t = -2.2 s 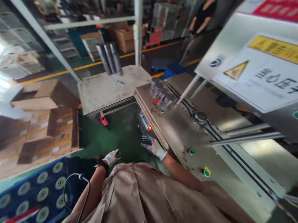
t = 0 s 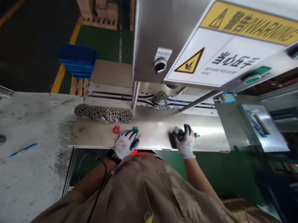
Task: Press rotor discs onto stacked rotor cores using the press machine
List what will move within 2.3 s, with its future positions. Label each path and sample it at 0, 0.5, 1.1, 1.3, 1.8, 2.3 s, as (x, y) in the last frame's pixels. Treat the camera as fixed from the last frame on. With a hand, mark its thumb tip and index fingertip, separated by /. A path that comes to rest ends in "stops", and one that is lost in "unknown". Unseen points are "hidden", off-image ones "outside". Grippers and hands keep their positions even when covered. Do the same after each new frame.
left hand: (137, 139)/(138, 132) (138, 139)/(137, 132) (97, 157)/(96, 150) (93, 161)/(92, 154) (101, 161)/(96, 155) (134, 167)/(121, 154)
right hand: (172, 131)/(180, 122) (176, 140)/(182, 133) (156, 137)/(159, 130) (156, 136)/(158, 130) (150, 107)/(160, 96) unknown

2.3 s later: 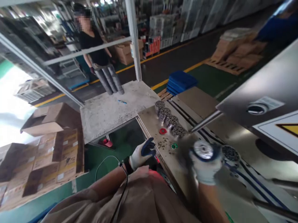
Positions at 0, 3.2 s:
left hand: (155, 154)/(155, 140) outside

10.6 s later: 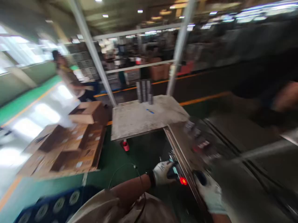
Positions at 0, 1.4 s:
left hand: (175, 182)/(175, 165) (189, 175)/(183, 159)
right hand: (196, 175)/(197, 176) (256, 176)/(295, 189)

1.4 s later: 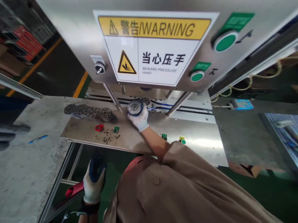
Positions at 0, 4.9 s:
left hand: (104, 165)/(96, 156) outside
right hand: (126, 114)/(136, 102) outside

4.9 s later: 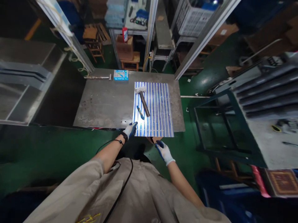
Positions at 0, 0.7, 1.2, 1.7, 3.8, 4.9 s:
long blue and silver strip: (135, 110) (126, 126) (99, 106) (63, 94) (52, 83) (52, 83)
left hand: (138, 120)/(137, 126) (112, 147)/(109, 151) (57, 96)/(63, 96) (11, 76)/(16, 84) (133, 128)/(130, 131) (114, 127)/(112, 130)

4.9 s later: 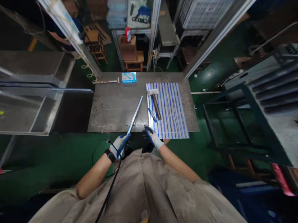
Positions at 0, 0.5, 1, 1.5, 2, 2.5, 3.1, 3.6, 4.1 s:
long blue and silver strip: (132, 124) (120, 113) (107, 95) (65, 90) (59, 80) (58, 88) (62, 83) stops
left hand: (132, 133)/(128, 137) (96, 145)/(98, 136) (52, 105)/(63, 100) (20, 85)/(27, 83) (21, 83)/(27, 79) (33, 103)/(40, 95) (111, 132)/(115, 125) (153, 130)/(150, 127) (155, 132)/(150, 127)
right hand: (144, 128)/(145, 129) (104, 111)/(110, 113) (112, 83)/(114, 82) (59, 88)/(62, 87) (40, 67)/(54, 70) (77, 85)/(82, 84) (132, 132)/(135, 134) (159, 151)/(159, 151) (181, 153)/(178, 151)

